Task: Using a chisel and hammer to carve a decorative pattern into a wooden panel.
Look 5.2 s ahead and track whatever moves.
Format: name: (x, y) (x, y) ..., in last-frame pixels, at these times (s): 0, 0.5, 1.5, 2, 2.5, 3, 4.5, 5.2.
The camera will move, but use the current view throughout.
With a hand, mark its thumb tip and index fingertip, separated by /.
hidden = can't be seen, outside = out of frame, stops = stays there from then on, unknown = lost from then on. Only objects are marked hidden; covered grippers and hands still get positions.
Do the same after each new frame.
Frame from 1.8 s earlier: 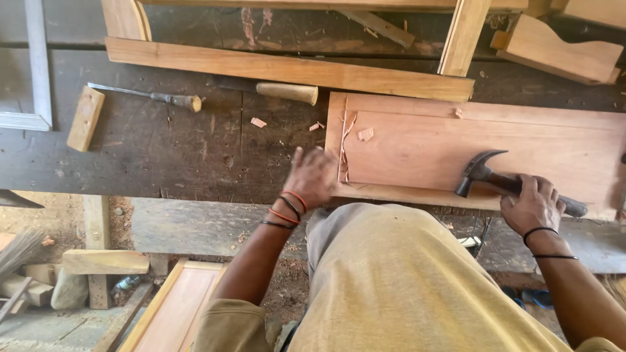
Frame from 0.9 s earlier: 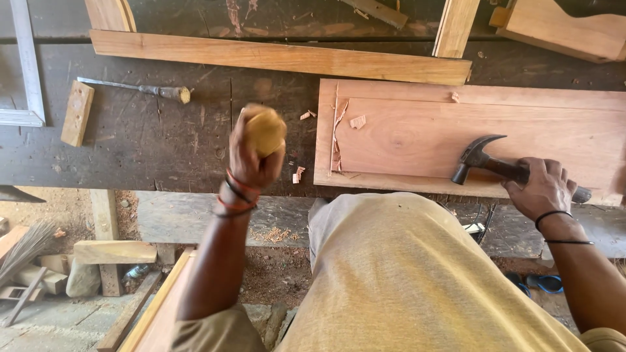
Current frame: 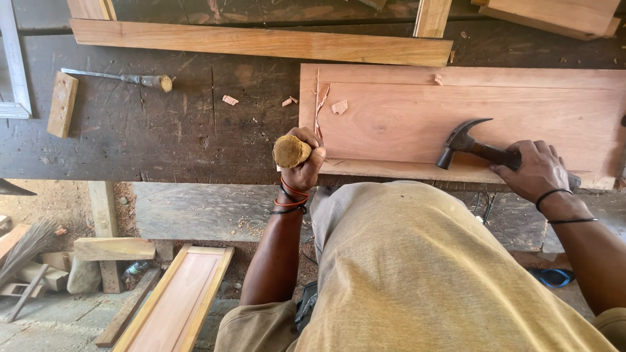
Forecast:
claw hammer with dark handle: (492, 154) (490, 154) (299, 152) (303, 129) (319, 116) (319, 121) (316, 159) (312, 190)
wide chisel with light wooden handle: (297, 152) (292, 151) (288, 163) (224, 161) (270, 166) (289, 158) hidden (298, 157)
left hand: (321, 150)/(314, 146) (317, 148)/(309, 145) (316, 149)/(313, 139) (220, 164)/(217, 151) (293, 151)/(276, 145) (309, 145)/(305, 147) (322, 150)/(318, 149) (326, 150)/(318, 149)
right hand: (492, 168)/(511, 150) (495, 171)/(515, 165) (329, 177)/(340, 145) (332, 163)/(348, 132) (346, 158)/(361, 122) (349, 165)/(364, 128) (347, 186)/(359, 151) (346, 212)/(363, 181)

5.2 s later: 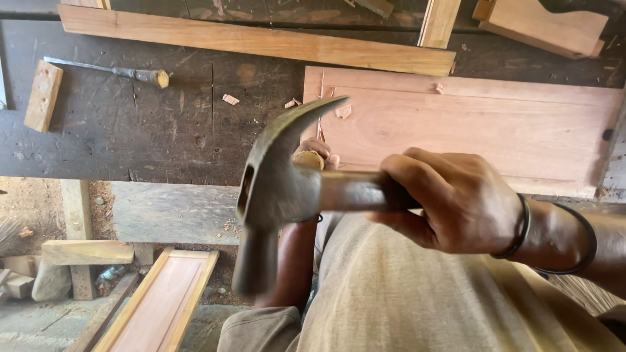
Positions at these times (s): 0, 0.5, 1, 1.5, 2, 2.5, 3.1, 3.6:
claw hammer with dark handle: (337, 191) (356, 155) (356, 155) (356, 152) (332, 176) (340, 188) (350, 182) (406, 129)
wide chisel with light wooden handle: (309, 160) (275, 161) (294, 162) (295, 160) (304, 159) (313, 159) (267, 153) (222, 147)
left hand: (337, 154)/(328, 154) (304, 154)/(299, 151) (321, 158)/(313, 151) (322, 154)/(313, 149) (312, 169)/(305, 146) (338, 158)/(328, 155) (328, 170)/(320, 154) (364, 135)/(360, 119)
right hand: (372, 213)/(390, 183) (382, 191)/(394, 173) (382, 190)/(394, 158) (383, 191)/(395, 157) (363, 206)/(376, 173) (370, 212)/(385, 181) (391, 208)/(404, 172) (419, 160)/(435, 148)

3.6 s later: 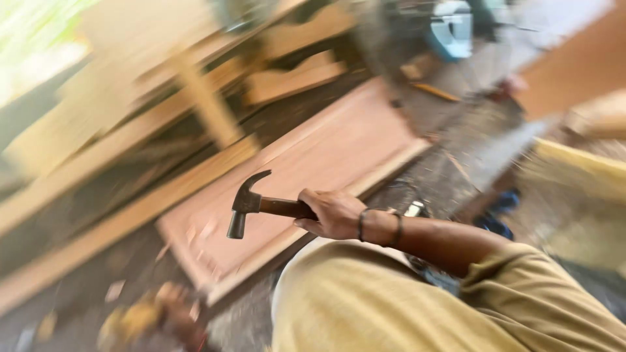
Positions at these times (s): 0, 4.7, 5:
claw hammer with dark handle: (274, 206) (320, 149) (343, 152)
right hand: (298, 221)/(307, 203) (325, 168)/(334, 139) (345, 174)/(357, 148)

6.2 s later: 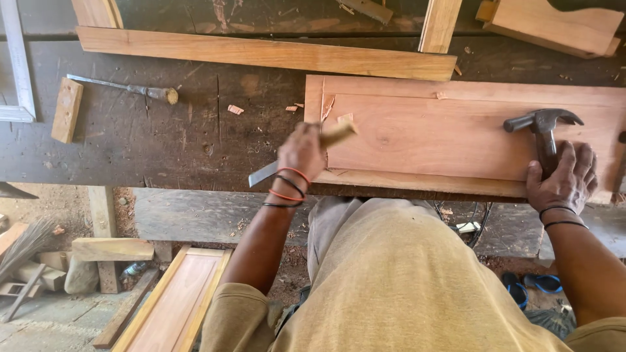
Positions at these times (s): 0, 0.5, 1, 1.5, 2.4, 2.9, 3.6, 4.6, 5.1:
claw hammer with dark handle: (548, 152) (549, 148) (548, 156) (542, 169) (510, 137) (358, 82) (406, 106) (433, 122) (419, 100)
wide chisel with light wooden handle: (303, 152) (280, 141) (267, 68) (318, 66) (330, 74) (323, 84) (314, 97) (313, 103) (319, 101)
left hand: (319, 150)/(320, 130) (296, 137)/(310, 108) (297, 61)/(290, 58) (349, 62)/(342, 74) (358, 71)/(349, 82) (354, 82)/(346, 80) (335, 88)/(331, 87) (344, 89)/(335, 94) (346, 96)/(340, 94)
right hand: (534, 168)/(569, 147) (536, 165)/(572, 141) (532, 174)/(559, 177) (523, 184)/(551, 193) (497, 153)/(508, 162) (384, 126)/(413, 105) (413, 143)/(431, 131) (433, 150)/(450, 142) (422, 134)/(441, 118)

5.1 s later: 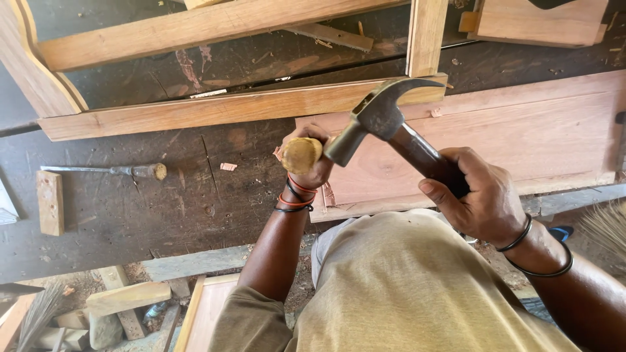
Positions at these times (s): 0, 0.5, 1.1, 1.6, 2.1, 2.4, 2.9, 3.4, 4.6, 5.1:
claw hammer with dark handle: (413, 147) (443, 161) (446, 160) (452, 159) (452, 158) (449, 160) stops
wide chisel with light wooden handle: (306, 154) (260, 169) (243, 136) (242, 136) (242, 193) (266, 204) (274, 201) (281, 204) (287, 200) (288, 201)
left hand: (334, 145)/(327, 142) (280, 170)/(275, 153) (263, 137)/(261, 127) (257, 138)/(258, 122) (269, 186)/(253, 169) (289, 186)/(278, 186) (296, 180)/(291, 183) (301, 178)/(297, 184) (308, 176)/(303, 181) (312, 177)/(306, 182)
right hand: (423, 185)/(438, 162) (456, 190)/(470, 175) (452, 185)/(468, 173) (452, 183)/(468, 169) (451, 183)/(468, 170) (449, 184)/(466, 172) stops

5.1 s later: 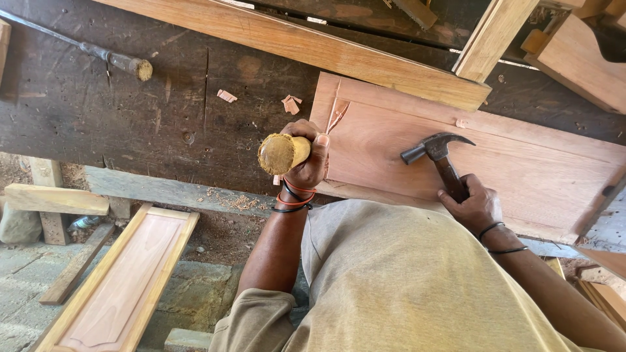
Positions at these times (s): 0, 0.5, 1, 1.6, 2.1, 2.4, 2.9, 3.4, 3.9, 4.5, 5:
claw hammer with dark handle: (449, 173) (447, 172) (420, 151) (348, 196) (343, 212) (357, 182) (400, 150) (400, 152) (390, 154) (349, 181) (351, 201)
wide chisel with light wooden handle: (291, 152) (295, 154) (299, 153) (306, 145) (306, 153) (291, 156) (264, 163) (289, 158) (287, 161) (275, 162) (311, 152)
left hand: (325, 134)/(317, 138) (329, 137)/(317, 140) (329, 137)/(317, 138) (333, 141)/(322, 140) (336, 142)/(323, 142) (330, 144)/(322, 144) (296, 144)/(290, 144) (321, 141)/(314, 141) (325, 147)/(315, 142) (325, 149)/(310, 133) (327, 147)/(320, 135)
right hand: (440, 194)/(459, 189) (440, 194)/(458, 188) (426, 186)/(443, 164) (382, 237)/(404, 188) (385, 247)/(408, 200) (385, 214)/(411, 186) (411, 196)/(431, 167) (413, 199)/(432, 169) (408, 202)/(425, 169) (380, 219)/(402, 186) (384, 233)/(407, 201)

